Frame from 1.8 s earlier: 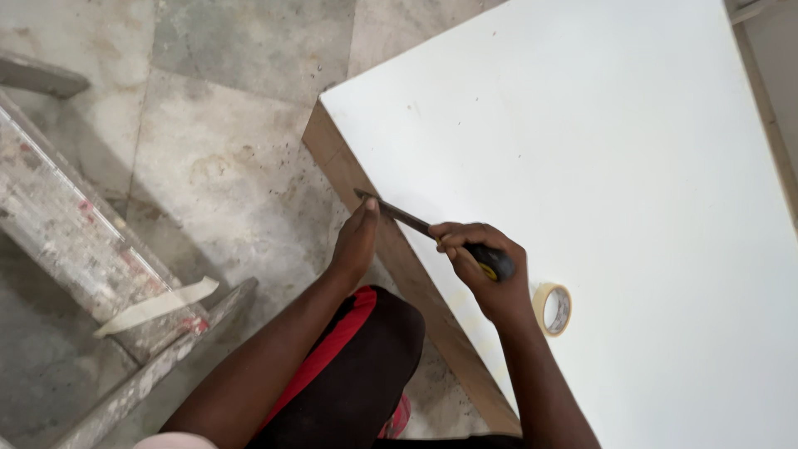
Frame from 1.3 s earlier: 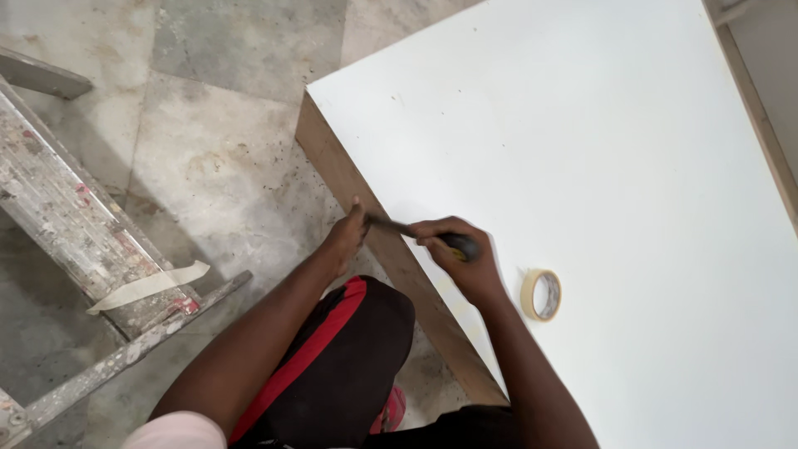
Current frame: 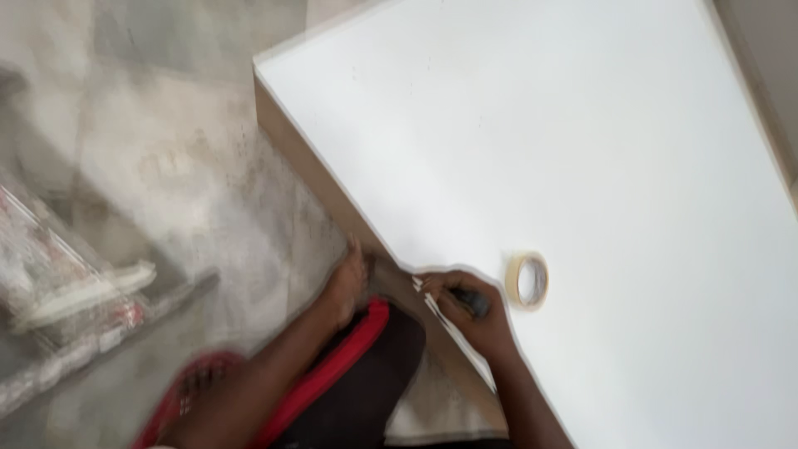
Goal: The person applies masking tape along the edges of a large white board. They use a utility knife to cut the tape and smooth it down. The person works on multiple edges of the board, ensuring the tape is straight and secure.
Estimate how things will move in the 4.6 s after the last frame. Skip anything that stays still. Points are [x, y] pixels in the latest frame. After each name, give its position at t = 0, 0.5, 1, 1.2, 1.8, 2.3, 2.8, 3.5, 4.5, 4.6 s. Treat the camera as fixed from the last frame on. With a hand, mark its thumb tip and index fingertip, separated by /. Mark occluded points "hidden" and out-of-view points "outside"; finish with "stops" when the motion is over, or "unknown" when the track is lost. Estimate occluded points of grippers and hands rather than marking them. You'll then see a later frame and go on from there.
metal file with black and yellow handle: [407, 277] [368, 207] [385, 225] [393, 216] [385, 234] [331, 197] [283, 172] [254, 152] [434, 86] [434, 86]
left hand: [350, 230]/[362, 244] [305, 184]/[326, 190] [331, 196]/[341, 208] [328, 196]/[344, 207] [307, 214]/[306, 206] [249, 167]/[254, 163] [214, 149]/[233, 141] [10, 135]/[53, 144] [100, 151]/[168, 137] [98, 140]/[179, 139]
right hand: [430, 294]/[427, 289] [390, 232]/[384, 228] [395, 239]/[391, 235] [402, 236]/[397, 233] [445, 226]/[441, 232] [489, 230]/[444, 237] [348, 264]/[348, 230] [344, 257]/[332, 232] [367, 144]/[367, 107] [234, 206]/[218, 164]

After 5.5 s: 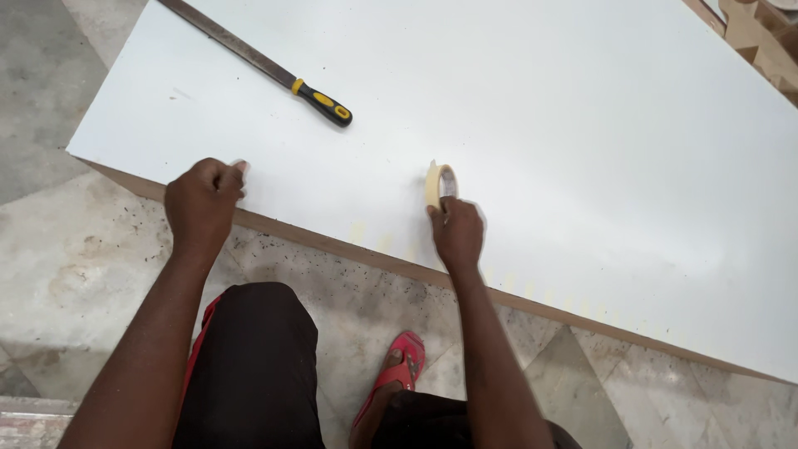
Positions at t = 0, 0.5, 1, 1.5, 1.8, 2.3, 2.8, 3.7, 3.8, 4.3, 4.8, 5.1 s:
roll of cream masking tape: [440, 190] [323, 261] [311, 280] [299, 270] [295, 269] [291, 267] [291, 270] [268, 262] [290, 219] [402, 36] [397, 53] [392, 68]
left hand: [243, 167]/[237, 185] [336, 232]/[325, 231] [330, 233]/[324, 228] [333, 219]/[328, 215] [334, 220]/[328, 213] [345, 216]/[353, 176] [319, 234]/[346, 193] [281, 243]/[270, 239] [265, 202]/[253, 182] [229, 99]/[203, 60] [234, 149]/[225, 111] [274, 97]/[279, 63]
right hand: [428, 206]/[439, 207] [320, 275]/[314, 279] [314, 266]/[325, 268] [316, 251]/[312, 249] [315, 250]/[311, 249] [314, 248]/[306, 249] [314, 252]/[310, 242] [257, 258]/[294, 219] [274, 228]/[314, 188] [358, 58]/[374, 30] [334, 92]/[382, 44] [336, 102]/[375, 59]

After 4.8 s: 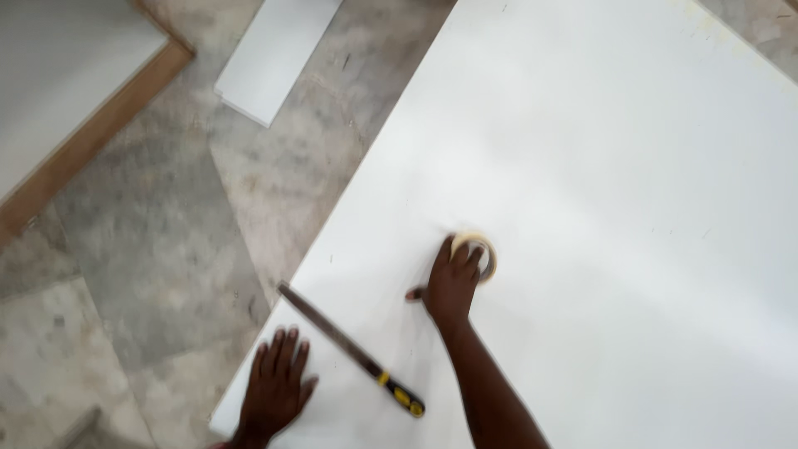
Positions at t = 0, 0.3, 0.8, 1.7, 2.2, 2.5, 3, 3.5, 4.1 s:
metal file with black and yellow handle: [352, 350] [352, 350] [352, 350] [352, 350] [352, 350] [352, 350] [319, 327] [358, 425] outside
roll of cream masking tape: [473, 257] [467, 266] [432, 207] [401, 408] [384, 296] [363, 310] [324, 395] [305, 407] outside
left hand: [314, 379]/[303, 343] [349, 342]/[350, 295] [384, 120]/[402, 81] [358, 128]/[401, 96] [351, 69]/[394, 42] [214, 173]/[251, 207] [342, 68]/[389, 59] [353, 84]/[393, 65] [128, 411]/[157, 439]
right hand: [406, 298]/[455, 238] [409, 310]/[447, 246] [382, 249]/[401, 196] [374, 349]/[401, 356] [314, 270]/[375, 270] [309, 271]/[364, 279] [336, 315]/[337, 366] [351, 393]/[354, 404] outside

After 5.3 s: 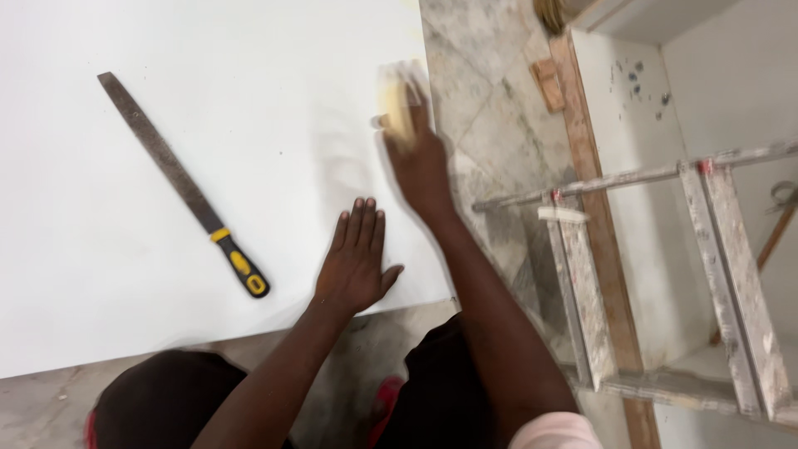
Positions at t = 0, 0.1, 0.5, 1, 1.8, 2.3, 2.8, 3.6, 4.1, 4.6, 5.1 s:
roll of cream masking tape: [399, 110] [462, 124] [504, 118] [489, 121] [476, 136] [469, 145] [460, 143] [450, 155] [442, 168] [437, 170] [429, 176]
left hand: [399, 265]/[376, 216] [401, 266]/[377, 212] [402, 259]/[380, 210] [431, 211]/[400, 173] [453, 133]/[435, 152] [438, 132]/[431, 141] [433, 136]/[427, 141] [431, 128]/[407, 100] [424, 143]/[411, 110] [432, 139]/[413, 113] [422, 141]/[409, 110]
right hand: [381, 136]/[406, 88] [440, 138]/[474, 100] [496, 130]/[509, 103] [483, 126]/[489, 109] [478, 132]/[470, 123] [462, 141]/[460, 136] [454, 138]/[451, 136] [449, 146]/[441, 141] [429, 149]/[425, 155] [424, 154]/[428, 160] [417, 156]/[410, 162]

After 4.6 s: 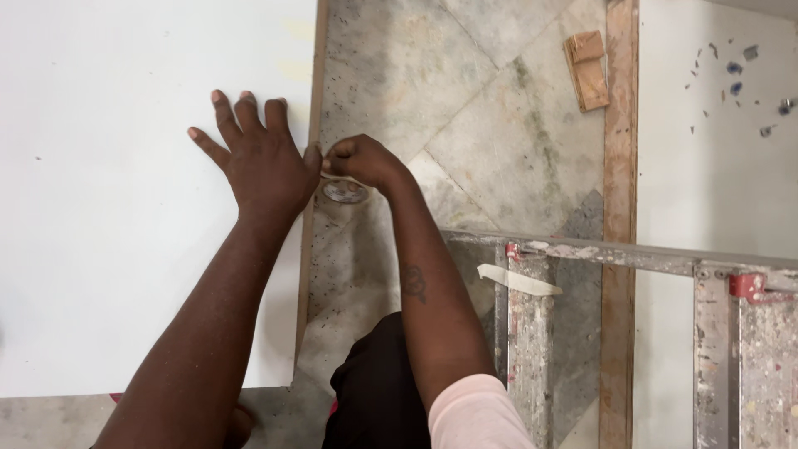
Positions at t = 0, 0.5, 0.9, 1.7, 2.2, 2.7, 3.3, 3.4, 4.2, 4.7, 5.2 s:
roll of cream masking tape: [343, 188] [341, 193] [332, 209] hidden hidden [353, 193] [335, 220] [337, 215] [343, 208] [343, 205] [339, 220]
left hand: [308, 151]/[274, 112] [308, 149]/[279, 105] [313, 150]/[283, 95] [322, 148]/[281, 103] [284, 129]/[253, 83] [271, 155]/[265, 144] [273, 204]/[265, 210] [275, 204]/[266, 209] [278, 201]/[266, 206] [283, 199]/[236, 179] [298, 191]/[235, 151]
right hand: [323, 166]/[332, 174] [322, 166]/[315, 173] [324, 160]/[315, 168] [331, 153]/[317, 171] [315, 158]/[331, 177] [343, 206]/[344, 168] [308, 219]/[327, 173] [314, 216]/[322, 192] [321, 209]/[320, 194] [321, 204]/[323, 192] [322, 197]/[324, 190]

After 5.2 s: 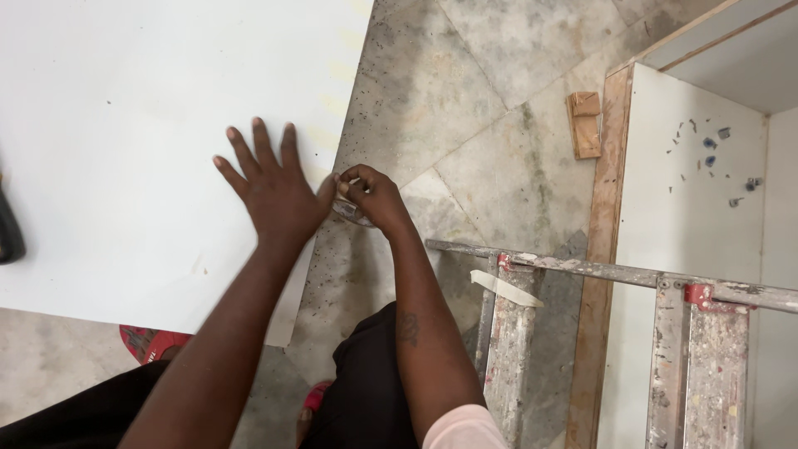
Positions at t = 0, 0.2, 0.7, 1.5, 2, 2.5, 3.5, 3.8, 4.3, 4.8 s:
roll of cream masking tape: [353, 211] [355, 215] [357, 216] [346, 196] [356, 194] [353, 232] [389, 241] [389, 258] [382, 255] [353, 253]
left hand: [327, 173]/[282, 128] [328, 176]/[296, 132] [337, 184]/[302, 129] [320, 167]/[294, 125] [287, 154]/[290, 136] [342, 218]/[331, 209] [297, 210]/[286, 214] [298, 208]/[287, 212] [297, 205]/[258, 162] [318, 208]/[304, 159]
right hand: [343, 186]/[344, 181] [341, 187]/[339, 185] [337, 181]/[336, 189] [341, 171]/[356, 190] [353, 181]/[359, 170] [340, 240]/[334, 203] [363, 226]/[365, 230] [356, 228]/[369, 232] [351, 227]/[362, 230] [332, 218]/[331, 221]

